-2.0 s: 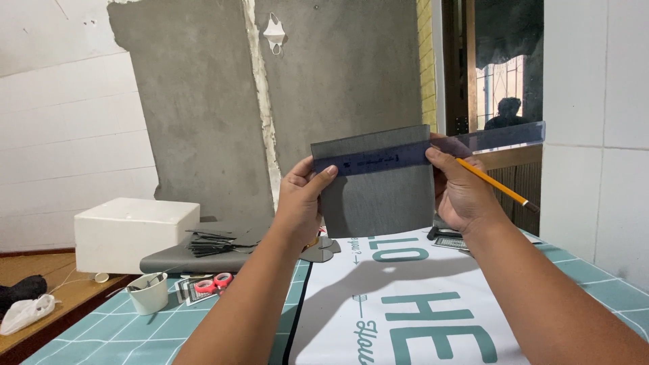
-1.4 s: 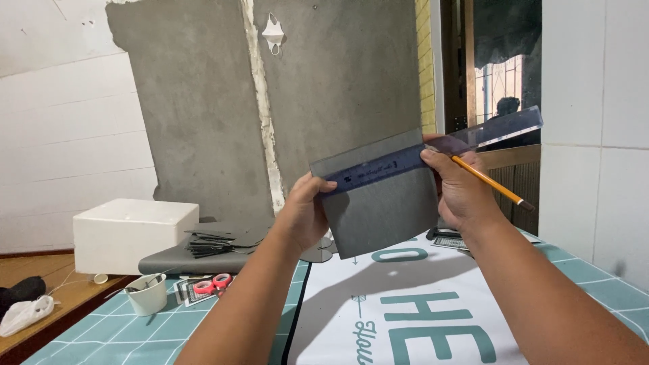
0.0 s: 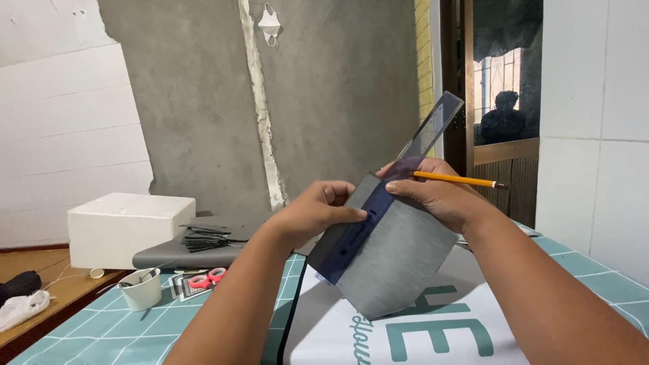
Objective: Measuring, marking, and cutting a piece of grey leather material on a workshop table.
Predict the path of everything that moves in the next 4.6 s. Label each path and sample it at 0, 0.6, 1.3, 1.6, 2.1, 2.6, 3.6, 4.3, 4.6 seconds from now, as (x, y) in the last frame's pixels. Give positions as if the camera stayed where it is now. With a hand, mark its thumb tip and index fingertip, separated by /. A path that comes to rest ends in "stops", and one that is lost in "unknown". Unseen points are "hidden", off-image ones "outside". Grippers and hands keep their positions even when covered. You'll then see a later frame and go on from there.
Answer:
grey leather square: (383, 245) (389, 236) (400, 216) (400, 217) (399, 215) (384, 231) (371, 241) (367, 239) (366, 243)
transparent blue ruler: (389, 191) (400, 185) (419, 168) (419, 169) (420, 168) (399, 182) (382, 192) (374, 192) (371, 200)
orange pencil: (456, 179) (472, 172) (487, 168) (485, 169) (486, 168) (467, 176) (432, 193) (460, 185) (422, 141)
left hand: (370, 219)/(371, 207) (318, 168)/(362, 173) (325, 170)/(356, 191) (325, 171)/(356, 194) (328, 177)/(360, 195) (365, 216)/(366, 213) (369, 204)/(370, 202) (360, 200)/(363, 195) (366, 200)/(369, 195)
right hand: (391, 190)/(383, 175) (400, 181)/(395, 163) (416, 168)/(414, 152) (416, 169)/(414, 153) (417, 167)/(415, 152) (398, 179)/(393, 164) (376, 195)/(370, 180) (431, 135)/(435, 122) (375, 178)/(371, 179)

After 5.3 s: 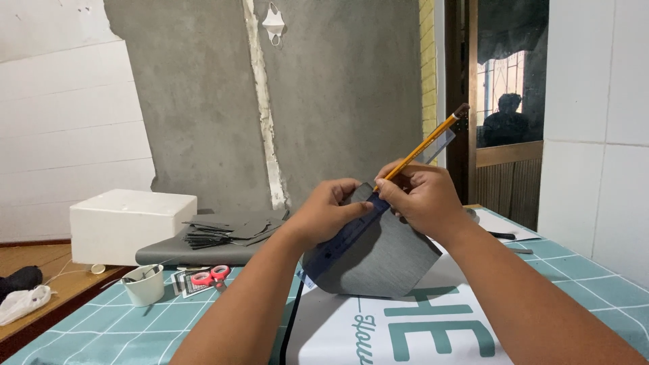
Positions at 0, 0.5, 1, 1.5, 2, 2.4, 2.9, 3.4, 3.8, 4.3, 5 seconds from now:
grey leather square: (371, 245) (370, 244) (372, 245) (371, 244) (373, 223) (361, 215) (351, 185) (383, 210) (372, 257) (404, 272) (384, 270)
transparent blue ruler: (379, 205) (378, 205) (381, 204) (380, 205) (379, 178) (432, 158) (399, 202) (419, 187) (451, 165) (441, 151) (415, 253)
orange pencil: (420, 148) (419, 148) (409, 142) (419, 147) (444, 180) (512, 182) (467, 175) (473, 174) (502, 171) (485, 173) (428, 195)
left hand: (375, 206)/(377, 200) (375, 207)/(377, 200) (374, 207)/(377, 202) (375, 205)/(378, 198) (374, 192)/(372, 184) (337, 172)/(342, 175) (314, 156)/(323, 155) (346, 179)/(357, 182) (338, 225)/(333, 194) (369, 260)/(395, 268) (341, 245)/(362, 240)
right hand: (377, 183)/(376, 185) (370, 182)/(376, 187) (369, 179)/(381, 189) (372, 176)/(391, 189) (389, 160)/(391, 156) (448, 140)/(448, 148) (399, 167)/(400, 172) (422, 155)/(423, 159) (462, 144)/(467, 147) (432, 143)/(459, 143) (402, 223)/(399, 211)

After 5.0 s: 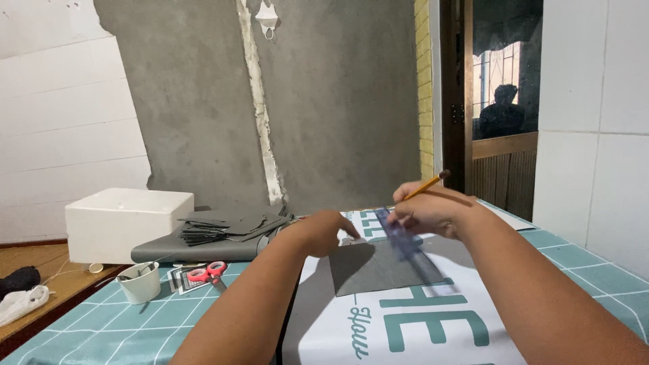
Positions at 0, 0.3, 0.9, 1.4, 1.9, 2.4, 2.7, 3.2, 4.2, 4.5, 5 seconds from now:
grey leather square: (379, 265) (383, 271) (367, 267) (364, 269) (361, 277) stops
transparent blue ruler: (409, 247) (403, 259) (388, 267) (389, 263) (399, 262) stops
orange pencil: (421, 190) (418, 200) (414, 235) (409, 203) (434, 200) (425, 205) (424, 206) (422, 204) (429, 195) (421, 204) (420, 206)
left hand: (336, 241)/(357, 236) (385, 263)/(380, 247) (363, 274)/(374, 248) (391, 278)/(383, 248) (399, 273)/(395, 246) (400, 274)/(395, 245) (401, 275)/(397, 247) stops
right hand: (395, 218)/(392, 206) (395, 221)/(403, 226) (403, 257)/(404, 244) (389, 210)/(390, 225) (404, 227)/(407, 226) (407, 229)/(408, 233) (408, 230)/(407, 237) (405, 228)/(407, 235) (411, 215)/(409, 225) (406, 226)/(405, 234) (406, 227)/(405, 234)

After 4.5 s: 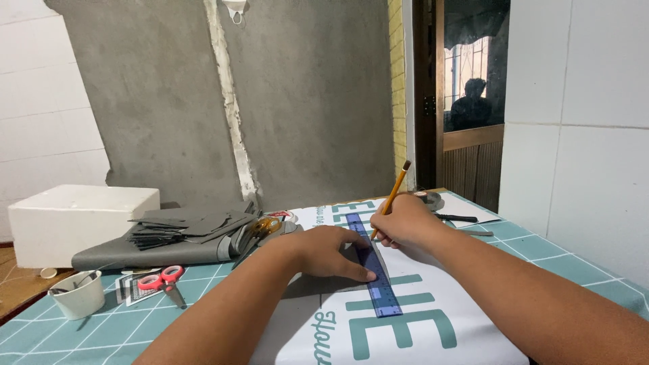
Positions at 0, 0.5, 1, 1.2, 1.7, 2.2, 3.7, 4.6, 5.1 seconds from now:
orange pencil: (391, 199) (390, 201) (383, 221) (383, 222) (382, 222) (390, 199) (382, 205) (378, 215) (377, 222)
right hand: (376, 222)/(375, 230) (376, 222)/(375, 230) (379, 251)/(380, 261) (377, 252)/(377, 262) (377, 257)/(377, 265) (373, 223)/(375, 231) (374, 222)/(374, 230) (368, 245)/(381, 263) (370, 251)/(379, 264)

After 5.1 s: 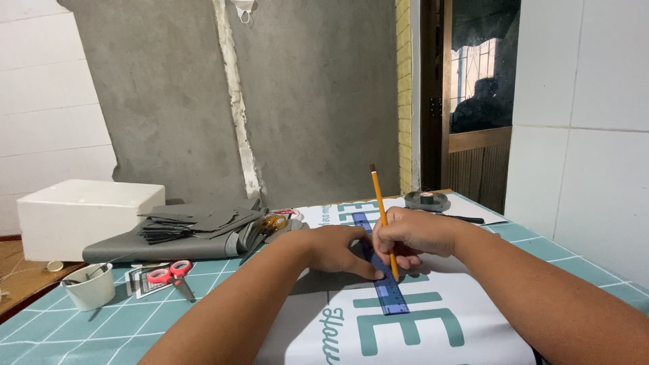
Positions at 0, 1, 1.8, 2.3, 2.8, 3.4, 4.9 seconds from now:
orange pencil: (384, 222) (385, 221) (386, 224) (390, 207) stops
right hand: (377, 251)/(386, 264) (378, 246)/(385, 258) (381, 253)/(381, 266) (380, 232)/(378, 245) (376, 220)/(376, 234) (377, 223)/(372, 230) (378, 229)/(382, 246)

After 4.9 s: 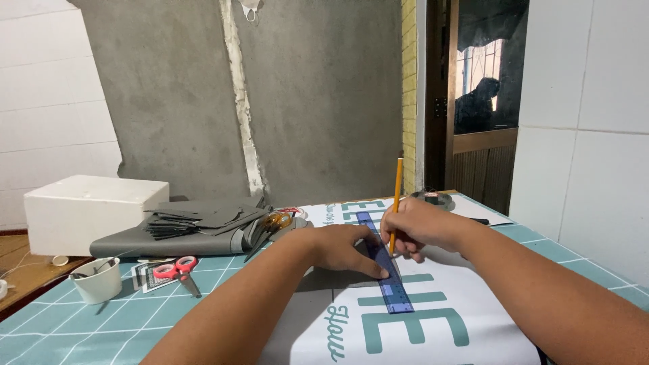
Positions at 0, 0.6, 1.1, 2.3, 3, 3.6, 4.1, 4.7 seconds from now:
grey leather square: (345, 272) (345, 272) (345, 273) (347, 261) (344, 263) (363, 249) (350, 195) (345, 186)
transparent blue ruler: (382, 259) (382, 258) (382, 259) (326, 254) (282, 252) stops
orange pencil: (396, 205) (396, 200) (396, 198) (413, 194) (408, 245) stops
left hand: (387, 274)/(376, 245) (387, 273)/(377, 243) (387, 274)/(376, 245) (320, 265)/(323, 239) (318, 252)/(327, 242) (315, 227)/(307, 234) (317, 177)/(320, 178) (304, 173)/(315, 175)
right hand: (383, 228)/(387, 245) (381, 219)/(379, 231) (382, 221)/(381, 238) (401, 202)/(412, 224) (372, 241)/(381, 235) (369, 204)/(365, 199) (396, 147)/(393, 148) (394, 171)/(390, 164)

